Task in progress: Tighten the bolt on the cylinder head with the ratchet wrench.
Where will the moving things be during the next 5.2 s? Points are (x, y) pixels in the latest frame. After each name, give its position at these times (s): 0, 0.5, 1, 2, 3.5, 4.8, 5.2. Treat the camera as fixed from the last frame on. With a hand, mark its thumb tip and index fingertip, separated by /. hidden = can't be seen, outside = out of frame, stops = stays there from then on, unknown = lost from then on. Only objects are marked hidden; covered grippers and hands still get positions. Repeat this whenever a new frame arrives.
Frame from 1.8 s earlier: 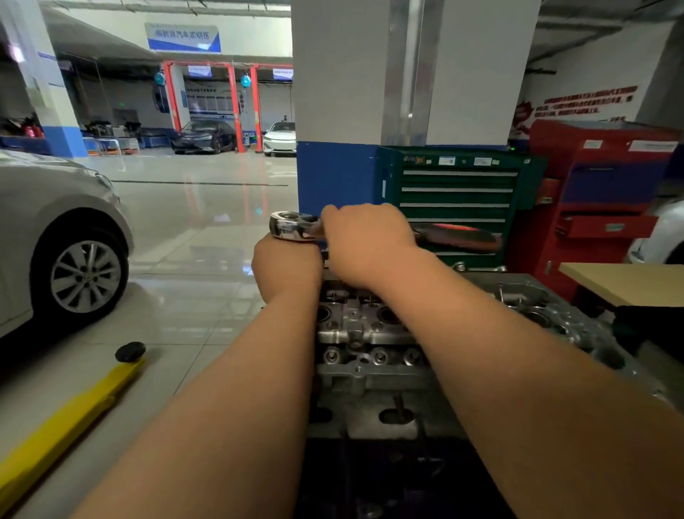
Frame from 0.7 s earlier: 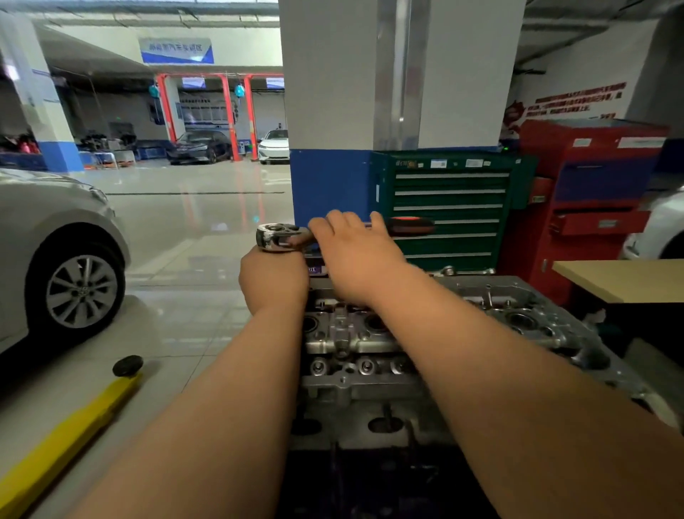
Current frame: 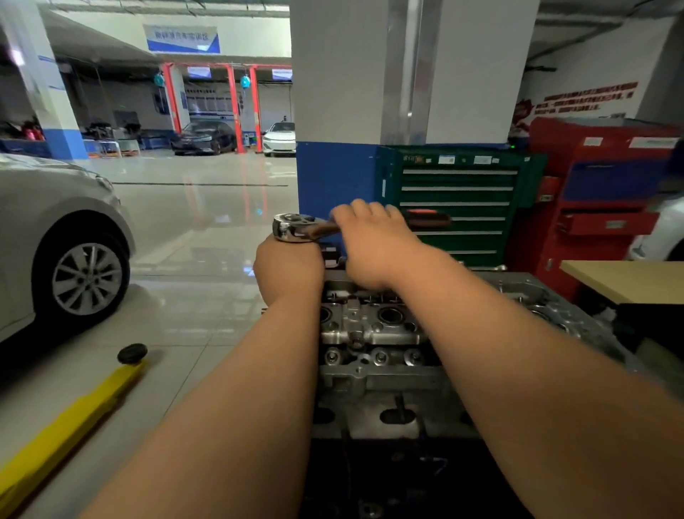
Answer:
ratchet wrench with black and red handle: (366, 224) (382, 263) (388, 261) (385, 234) (372, 226) (380, 241) (382, 237)
left hand: (294, 243)/(305, 247) (306, 237)/(304, 248) (304, 243)/(305, 247) (305, 242)/(306, 250) (299, 242)/(305, 250) (303, 237)/(291, 248) (293, 246)/(284, 246)
right hand: (353, 250)/(340, 224) (312, 259)/(330, 237) (336, 264)/(334, 224) (333, 262)/(337, 219) (342, 258)/(338, 213) (332, 265)/(337, 224) (344, 273)/(342, 222)

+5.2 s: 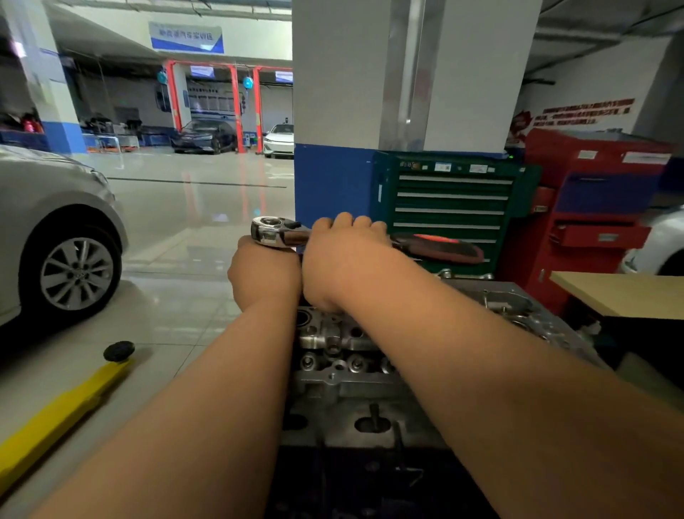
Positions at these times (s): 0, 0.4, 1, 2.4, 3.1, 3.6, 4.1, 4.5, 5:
ratchet wrench with black and red handle: (366, 241) (358, 235) (366, 251) (363, 262) (368, 248) (368, 262) (348, 228) (350, 229) (357, 234)
left hand: (277, 248)/(268, 247) (277, 244)/(272, 239) (284, 241)/(277, 239) (277, 244)/(277, 253) (277, 244)/(274, 247) (289, 241)/(286, 249) (270, 254)/(275, 251) (271, 250)/(275, 246) (281, 246)/(283, 251)
right hand: (325, 276)/(327, 224) (319, 260)/(324, 223) (322, 269)/(315, 221) (307, 271)/(307, 237) (306, 267)/(310, 237) (319, 272)/(320, 227) (333, 266)/(329, 217) (332, 261)/(328, 213) (313, 261)/(320, 220)

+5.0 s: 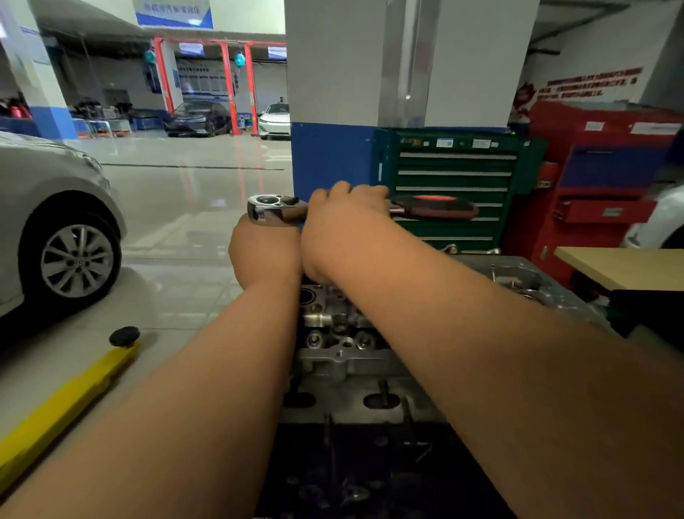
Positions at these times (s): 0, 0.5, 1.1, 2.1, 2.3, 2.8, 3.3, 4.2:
ratchet wrench with black and red handle: (361, 209) (353, 203) (357, 205) (453, 207) (451, 199) (453, 208) (409, 215) (464, 199)
left hand: (281, 223)/(284, 229) (272, 221)/(276, 220) (274, 225)/(282, 218) (353, 218)/(357, 226) (335, 216)/(348, 214) (368, 213)/(369, 223) (359, 219)/(365, 227) (355, 216)/(360, 233)
right hand: (316, 238)/(321, 196) (326, 242)/(323, 189) (329, 223)/(332, 195) (398, 208)/(415, 213) (394, 203)/(410, 205) (408, 213)/(425, 217) (391, 230)/(386, 222) (345, 197)/(338, 175)

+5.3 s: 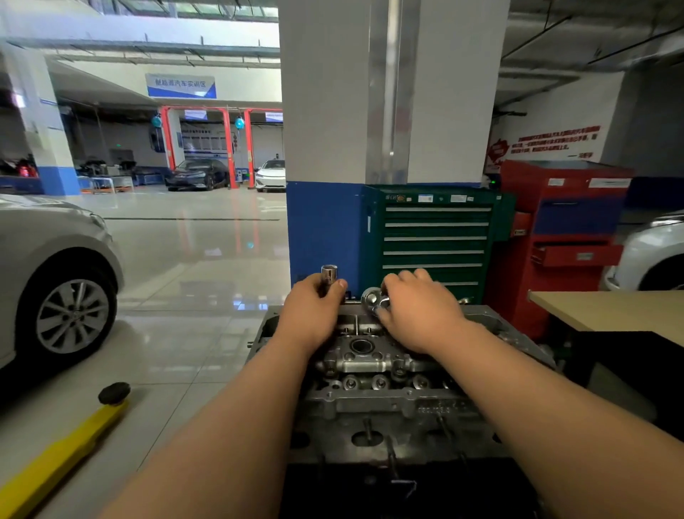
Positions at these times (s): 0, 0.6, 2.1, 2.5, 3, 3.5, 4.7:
ratchet wrench with black and red handle: (433, 330) (460, 340) stops
left hand: (341, 276)/(341, 288) (331, 311)/(328, 312) (346, 282)/(327, 280) (344, 281)/(329, 275) (349, 280)/(335, 276) (342, 280)/(332, 286) (348, 279)/(332, 279)
right hand: (372, 299)/(381, 279) (312, 296)/(331, 294) (338, 311)/(331, 316) (339, 310)/(336, 318) (343, 306)/(338, 315) (334, 308)/(326, 313) (340, 306)/(335, 316)

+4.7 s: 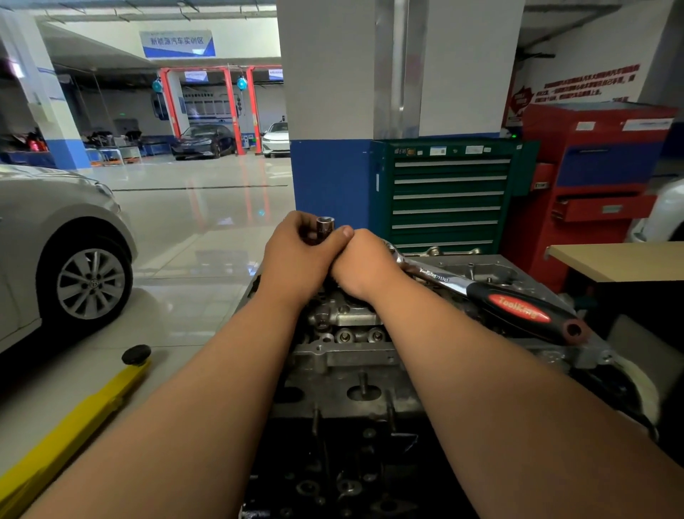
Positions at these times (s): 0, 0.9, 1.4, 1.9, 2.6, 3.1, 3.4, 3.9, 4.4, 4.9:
left hand: (343, 226)/(326, 228) (342, 228)/(325, 234) (333, 225)/(326, 226) (333, 225)/(327, 228) (342, 222)/(325, 227) (337, 224)/(322, 238) (334, 225)/(327, 212) (345, 228)/(324, 222) (340, 225)/(321, 231) (337, 228)/(321, 242)

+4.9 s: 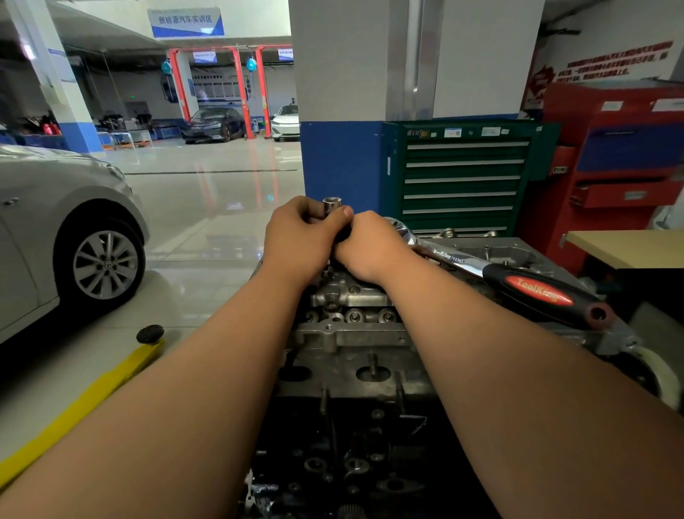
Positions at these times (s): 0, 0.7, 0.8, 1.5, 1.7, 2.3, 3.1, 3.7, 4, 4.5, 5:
left hand: (347, 206)/(331, 220) (339, 204)/(342, 211) (337, 201)/(339, 200) (343, 205)/(336, 207) (339, 205)/(335, 189) (352, 206)/(333, 210) (341, 200)/(342, 196) (348, 205)/(331, 216) (343, 196)/(342, 204) (352, 203)/(340, 204) (353, 210)/(339, 220)

